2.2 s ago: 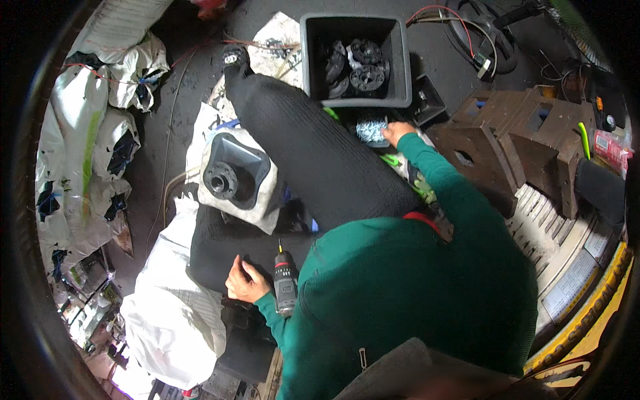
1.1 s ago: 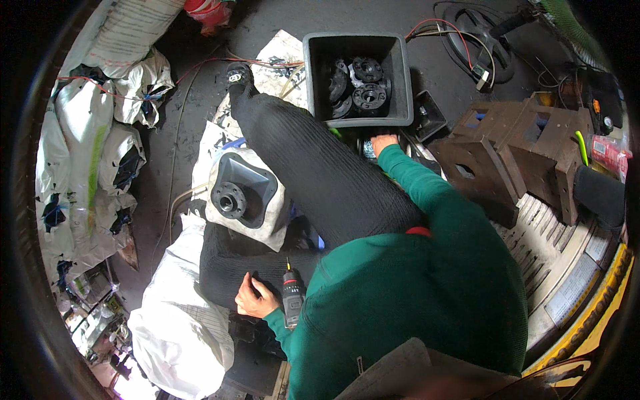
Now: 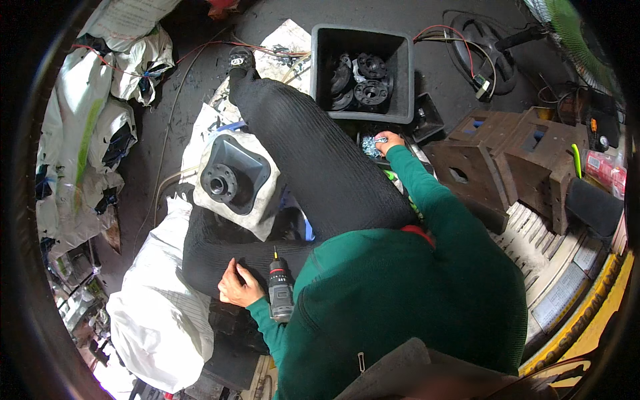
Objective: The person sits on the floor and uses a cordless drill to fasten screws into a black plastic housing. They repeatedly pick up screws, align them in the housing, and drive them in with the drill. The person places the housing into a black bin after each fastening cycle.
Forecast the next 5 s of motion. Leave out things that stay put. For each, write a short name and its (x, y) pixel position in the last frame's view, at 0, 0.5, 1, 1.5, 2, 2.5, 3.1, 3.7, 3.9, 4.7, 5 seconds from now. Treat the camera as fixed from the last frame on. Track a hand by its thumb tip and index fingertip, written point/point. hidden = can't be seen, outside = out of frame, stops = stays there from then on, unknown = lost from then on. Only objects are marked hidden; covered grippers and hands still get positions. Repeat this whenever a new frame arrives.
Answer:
cordless drill: (280, 290) (280, 290) (280, 290) (286, 290) (255, 315) (233, 293) (229, 283) (206, 281) (200, 268) (180, 240) (177, 226)
handful of silver screws: (380, 140) (386, 144) (387, 143) (398, 127) (387, 136) (254, 197) (245, 202) (248, 177) hidden hidden hidden
left hand: (238, 267)/(232, 262) (239, 266)/(233, 261) (243, 265)/(236, 259) (292, 306)/(269, 289) (275, 316)/(246, 301) (250, 282)/(221, 274) (240, 279)/(204, 268) (227, 281)/(207, 269) (219, 270)/(208, 263) (197, 253)/(183, 238) (192, 242)/(179, 226)
right hand: (375, 146)/(375, 139) (383, 131)/(376, 135) (384, 130)/(377, 129) (396, 110)/(389, 111) (376, 116)/(367, 114) (228, 186)/(221, 185) (220, 190)/(219, 192) (227, 164)/(223, 167) (242, 147)/(240, 152) (220, 172)/(229, 175) (217, 168)/(227, 171)

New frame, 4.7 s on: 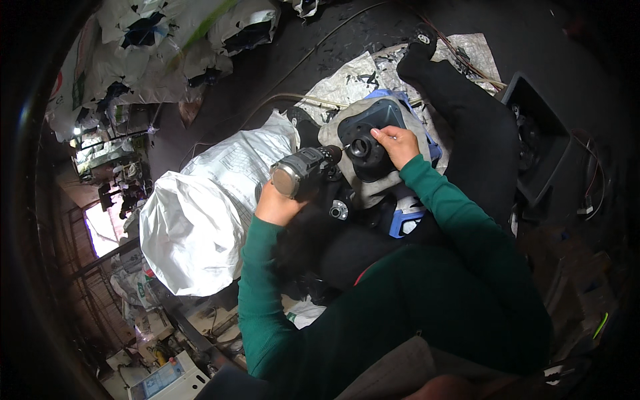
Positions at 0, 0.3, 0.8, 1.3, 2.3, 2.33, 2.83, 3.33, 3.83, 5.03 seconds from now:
cordless drill: (303, 172) (304, 156) (304, 151) (313, 153) (340, 220) (341, 220) (336, 215) (322, 217) (315, 216) (331, 182)
left hand: (312, 194)/(305, 171) (310, 179)/(304, 156) (308, 178)/(303, 154) (317, 177)/(313, 156) (352, 249)/(343, 219) (354, 249)/(345, 218) (348, 243)/(337, 207) (332, 250)/(325, 217) (325, 238)/(321, 204) (332, 193)/(339, 167)
right hand: (373, 133)/(376, 139) (372, 127)/(375, 134) (377, 132)/(380, 139) (383, 144)/(390, 148) (412, 162)/(390, 163) (411, 164)/(389, 165) (399, 160)/(379, 165) (389, 171)/(386, 174) (393, 162)/(386, 170) (385, 148)/(389, 154)

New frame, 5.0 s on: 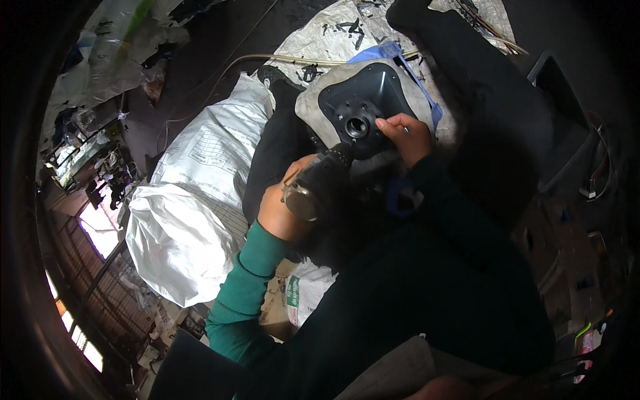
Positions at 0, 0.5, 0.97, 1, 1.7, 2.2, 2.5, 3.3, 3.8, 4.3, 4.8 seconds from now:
cordless drill: (317, 184) (316, 180) (305, 231) (314, 234) (340, 221) (321, 223) (320, 222) (331, 189) (342, 185) (318, 188) (350, 245)
handful of silver screws: hidden hidden (420, 134) (420, 137) (414, 165) (412, 172) (410, 173) hidden hidden hidden (416, 171)
left hand: (320, 197)/(325, 166) (332, 207)/(319, 177) (331, 252)/(317, 227) (338, 256)/(324, 231) (356, 248)/(345, 215) (338, 253)/(326, 222) (335, 253)/(326, 223) (336, 212)/(332, 171) (336, 205)/(350, 165) (334, 219)/(332, 194) (360, 261)/(355, 233)
right hand: (379, 124)/(384, 129) (377, 119)/(388, 117) (418, 107)/(396, 109) (424, 110)/(397, 111) (411, 136)/(381, 145) (400, 156)/(389, 149) (398, 158)/(388, 151) (378, 142)/(378, 139) (369, 152)/(370, 152) (367, 142)/(375, 143) (412, 146)/(388, 151)

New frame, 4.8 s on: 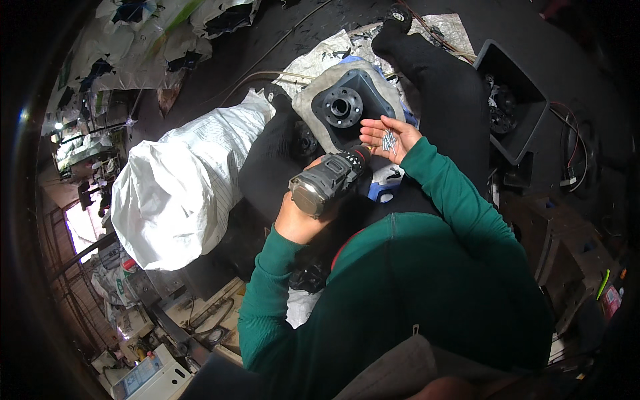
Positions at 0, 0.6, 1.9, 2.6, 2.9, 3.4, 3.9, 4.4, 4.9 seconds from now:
cordless drill: (326, 181) (315, 177) (313, 175) (297, 131) (303, 140) (308, 125) (362, 218) (333, 227) (333, 227)
black plastic horn housing: (350, 105) (350, 105) (350, 105) (350, 104) (351, 102) (350, 104) (241, 157) hidden hidden
handful of silver screws: (389, 141) (384, 143) (368, 140) hidden hidden hidden hidden hidden hidden
left hand: (335, 204)/(332, 166) (333, 199)/(326, 161) (318, 179)/(322, 148) (299, 127)/(307, 92) (307, 118)/(319, 91) (314, 129)/(313, 102) (351, 246)/(332, 217) (247, 266)/(233, 251) (187, 159)/(189, 160)
right hand: (384, 118)/(364, 124) (379, 124)/(362, 122) (362, 118)/(351, 124) (353, 109)/(357, 114) (351, 113)/(355, 118) (355, 108)/(361, 112) (276, 144)/(275, 135) (264, 221)/(270, 218) (400, 93)/(387, 101)

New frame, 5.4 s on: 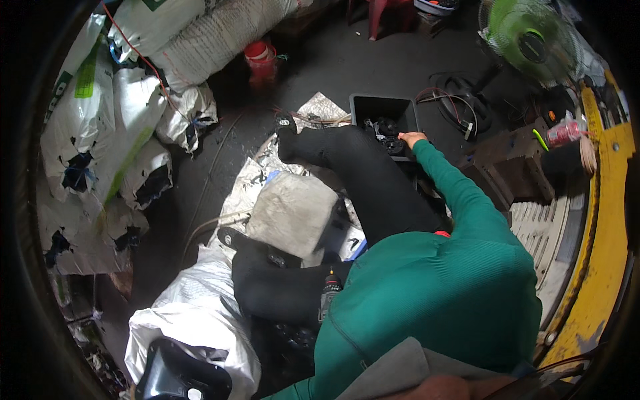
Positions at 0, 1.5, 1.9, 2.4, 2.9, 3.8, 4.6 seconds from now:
cordless drill: (329, 298) (329, 298) (342, 307) (338, 305) (336, 303) (312, 268) (317, 272)
black plastic horn housing: (183, 375) (300, 218) (295, 217) (293, 217) (300, 211) stops
round black flange with holes: hidden (307, 213) (299, 210) (290, 217) (300, 214) stops
left hand: (176, 333)/(175, 325) (290, 296)/(275, 283) (348, 319)/(323, 306) (345, 312)/(319, 297) (347, 310)/(319, 295) (326, 270)/(305, 243) (328, 274)/(313, 251)
right hand: (398, 135)/(400, 137) (314, 198)/(319, 208) (301, 196)/(309, 201) (299, 203)/(305, 202) (293, 179)/(295, 176) (325, 178)/(306, 180) (318, 188)/(302, 184)

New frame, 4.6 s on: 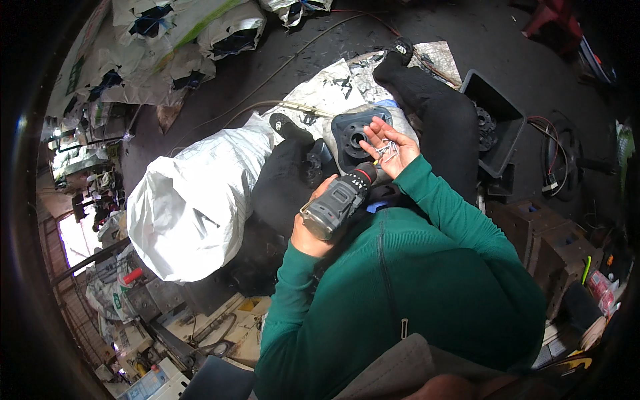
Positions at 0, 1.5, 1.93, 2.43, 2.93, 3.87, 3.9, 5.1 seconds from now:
cordless drill: (336, 204) (317, 205) (337, 211) (312, 175) (314, 170) (327, 175) (328, 173) (313, 203)
handful of silver screws: (387, 150) (384, 171) hidden hidden hidden hidden hidden hidden
round black flange with holes: (357, 140) (357, 140) (357, 140) (359, 144) (352, 149) (352, 153) (353, 152) (359, 143)
left hand: (341, 217)/(342, 189) (325, 215)/(326, 193) (336, 222)/(329, 190) (322, 198)/(311, 172) (321, 191)/(313, 167) (325, 200)/(322, 173) (326, 199)/(323, 170) (325, 222)/(314, 198)
right hand: (387, 133)/(375, 119) (371, 147)/(360, 157) (367, 152)/(358, 159) (377, 134)/(377, 141) (364, 141)/(369, 147) (362, 140)/(370, 144) (362, 138)/(370, 141) (365, 130)/(368, 126)

